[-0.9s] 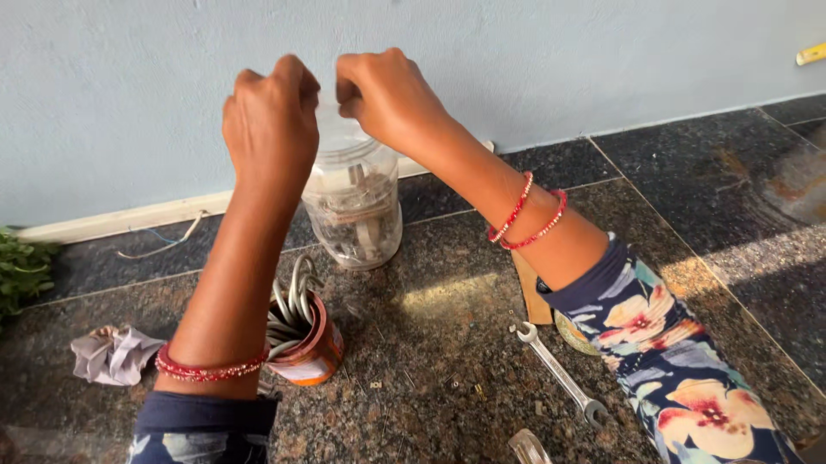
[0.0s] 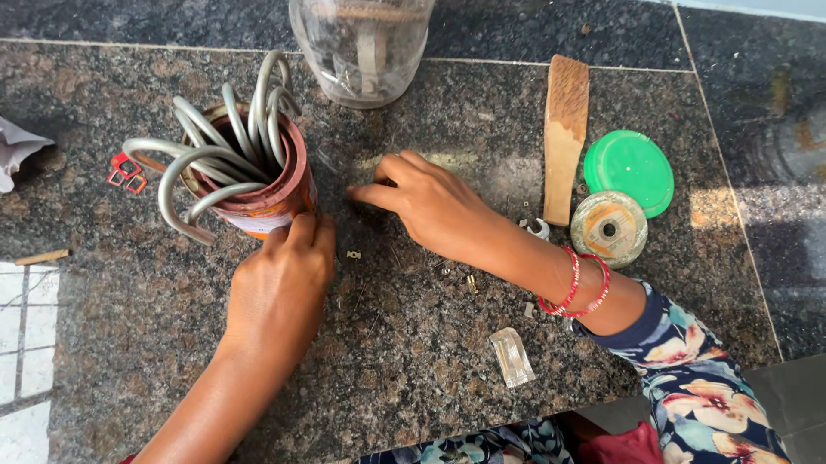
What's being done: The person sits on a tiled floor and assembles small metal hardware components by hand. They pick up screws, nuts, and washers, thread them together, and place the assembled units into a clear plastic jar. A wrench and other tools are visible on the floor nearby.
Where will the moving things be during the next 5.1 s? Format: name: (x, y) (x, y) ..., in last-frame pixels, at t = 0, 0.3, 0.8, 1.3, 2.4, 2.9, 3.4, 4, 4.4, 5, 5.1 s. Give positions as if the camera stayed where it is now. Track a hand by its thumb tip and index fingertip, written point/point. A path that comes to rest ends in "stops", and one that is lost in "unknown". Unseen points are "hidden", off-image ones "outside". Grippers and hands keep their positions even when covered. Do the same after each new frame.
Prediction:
left hand: (302, 264)/(318, 229) (304, 259)/(307, 250) (314, 257)/(313, 257) (355, 260)/(373, 238) (357, 261)/(356, 252) (363, 257)/(353, 248) (373, 258)/(364, 247) (359, 263)/(350, 252) (356, 251)/(348, 245) (409, 146)/(396, 130) outside
right hand: (394, 200)/(363, 194) (393, 199)/(388, 194) (370, 245)/(369, 239) (409, 236)/(410, 230) (417, 237)/(423, 230) (411, 239)/(417, 230) (412, 235)/(417, 229) (405, 250)/(407, 231) (404, 235)/(404, 227) (452, 67)/(451, 31) outside

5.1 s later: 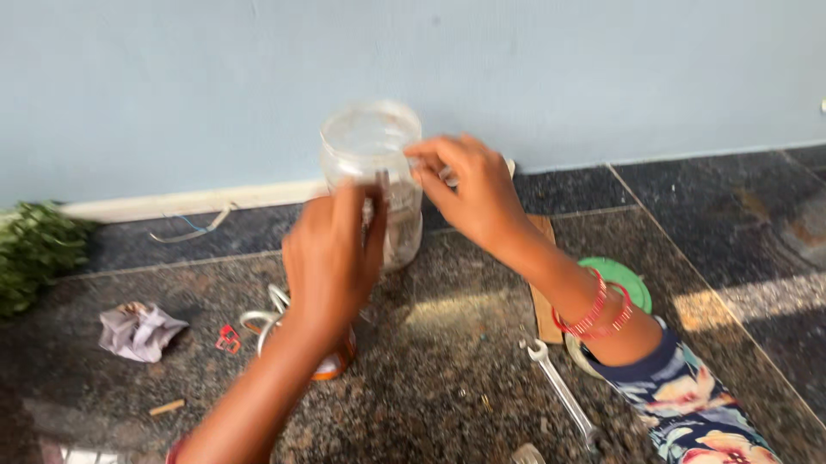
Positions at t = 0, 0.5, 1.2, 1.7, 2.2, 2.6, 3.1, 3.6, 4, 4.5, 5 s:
left hand: (379, 209)/(368, 201) (365, 133)/(366, 127) (446, 396)/(444, 382) (445, 383)/(449, 377) (421, 400)/(437, 384) (434, 387)/(441, 375) (435, 403)/(457, 383) (448, 381)/(447, 369) (431, 410)/(442, 392) (432, 388)/(432, 377) (422, 412)/(432, 390)
right hand: (416, 174)/(411, 157) (395, 124)/(387, 118) (508, 286)/(513, 283) (511, 284)/(506, 277) (520, 310)/(517, 304) (524, 310)/(518, 312) (514, 329)/(518, 327) (476, 390)/(484, 387) (483, 391)/(485, 383) (477, 387)/(479, 380) (474, 382)/(478, 378)

